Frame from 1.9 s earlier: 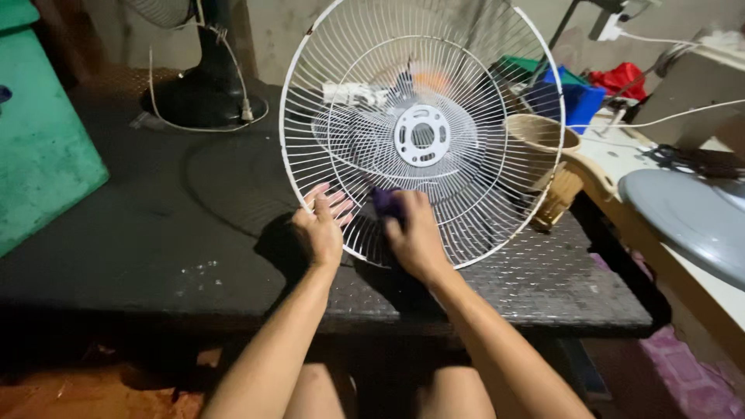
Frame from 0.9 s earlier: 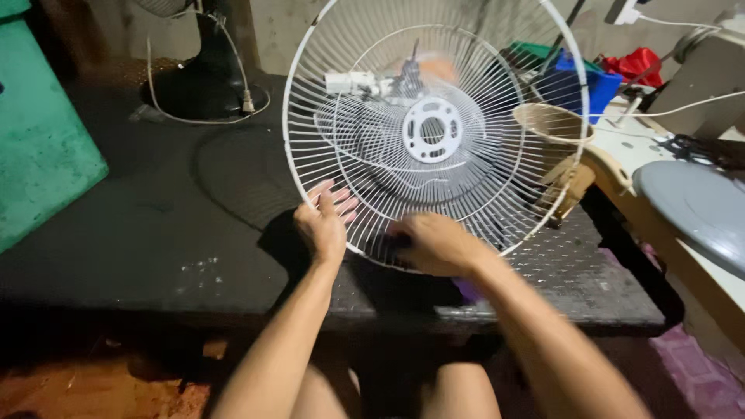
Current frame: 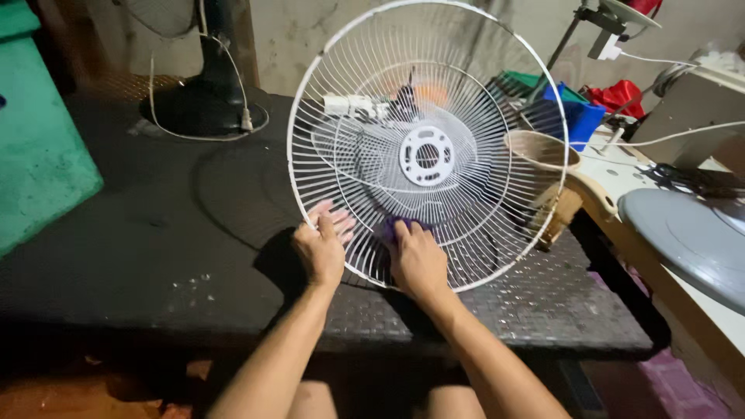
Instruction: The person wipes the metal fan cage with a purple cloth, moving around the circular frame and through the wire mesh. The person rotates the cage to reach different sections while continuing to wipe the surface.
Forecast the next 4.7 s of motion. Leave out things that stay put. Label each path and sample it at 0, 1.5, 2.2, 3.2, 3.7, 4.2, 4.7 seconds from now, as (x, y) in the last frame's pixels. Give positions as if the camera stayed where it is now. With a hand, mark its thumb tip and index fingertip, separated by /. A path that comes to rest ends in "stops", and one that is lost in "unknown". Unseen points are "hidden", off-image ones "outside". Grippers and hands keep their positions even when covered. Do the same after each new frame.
white wire fan cage: (427, 151) (401, 143) (405, 137) (425, 137) (416, 145) (397, 173) (396, 164)
purple cloth: (396, 230) (423, 225) (386, 215) (386, 230) (410, 190) (408, 217) (380, 186)
left hand: (324, 212)/(332, 202) (282, 179)/(297, 177) (291, 187)/(304, 186) (317, 198)/(327, 194) (330, 210)/(322, 195) (321, 209)/(314, 197) (318, 205)/(296, 174)
right hand: (385, 231)/(400, 227) (413, 236)/(426, 228) (381, 219)/(389, 213) (383, 232)/(390, 225) (411, 177)/(423, 155) (415, 212)/(420, 196) (386, 192)/(395, 184)

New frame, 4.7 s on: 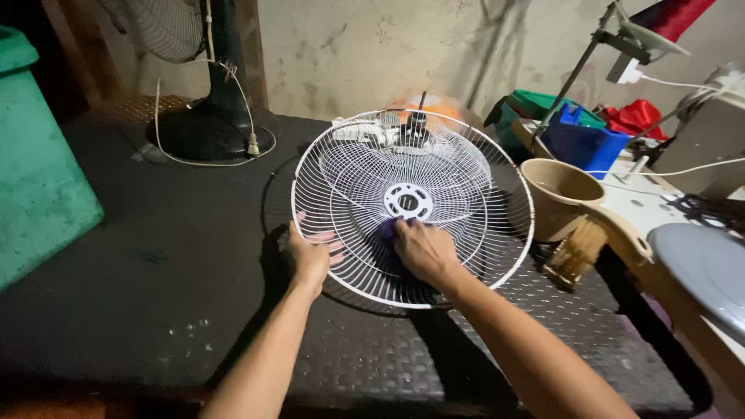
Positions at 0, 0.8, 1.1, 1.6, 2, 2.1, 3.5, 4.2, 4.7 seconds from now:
white wire fan cage: (410, 205) (405, 201) (405, 207) (410, 202) (408, 204) (408, 207) (429, 181) (459, 181) (460, 186)
purple cloth: (392, 228) (398, 231) (405, 276) (402, 232) (387, 223) (382, 255) (402, 286) (449, 273) (438, 277)
left hand: (325, 247)/(303, 213) (326, 247)/(301, 214) (327, 249)/(304, 218) (328, 250)/(307, 217) (326, 250)/(307, 219) (327, 252)/(308, 220) (315, 156)/(317, 159) (318, 196)/(334, 193) (364, 229)/(365, 215)
right hand: (398, 236)/(408, 226) (403, 231)/(409, 236) (396, 259)/(393, 256) (403, 189)/(412, 194) (390, 225)/(401, 229) (384, 257)/(396, 258) (400, 288)/(410, 278) (441, 279)/(455, 277) (439, 277)/(452, 272)

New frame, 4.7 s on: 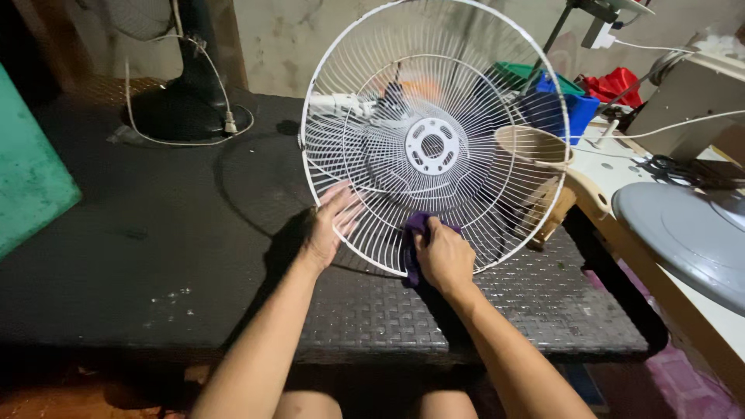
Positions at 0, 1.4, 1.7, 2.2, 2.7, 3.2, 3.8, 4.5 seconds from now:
white wire fan cage: (433, 143) (442, 133) (441, 130) (440, 133) (440, 133) stops
purple cloth: (417, 234) (370, 218) (368, 235) (373, 243) (381, 248) (413, 187) (406, 206) (376, 227)
left hand: (341, 191)/(343, 179) (360, 241)/(359, 182) (360, 240)/(357, 180) (360, 242)/(355, 182) (364, 240)/(358, 185) stops
right hand: (417, 234)/(430, 228) (370, 227)/(377, 224) (374, 237)/(375, 233) (378, 241)/(380, 240) (385, 250)/(386, 252) (391, 200)/(412, 188) (403, 213)/(422, 203) (375, 243)/(383, 224)

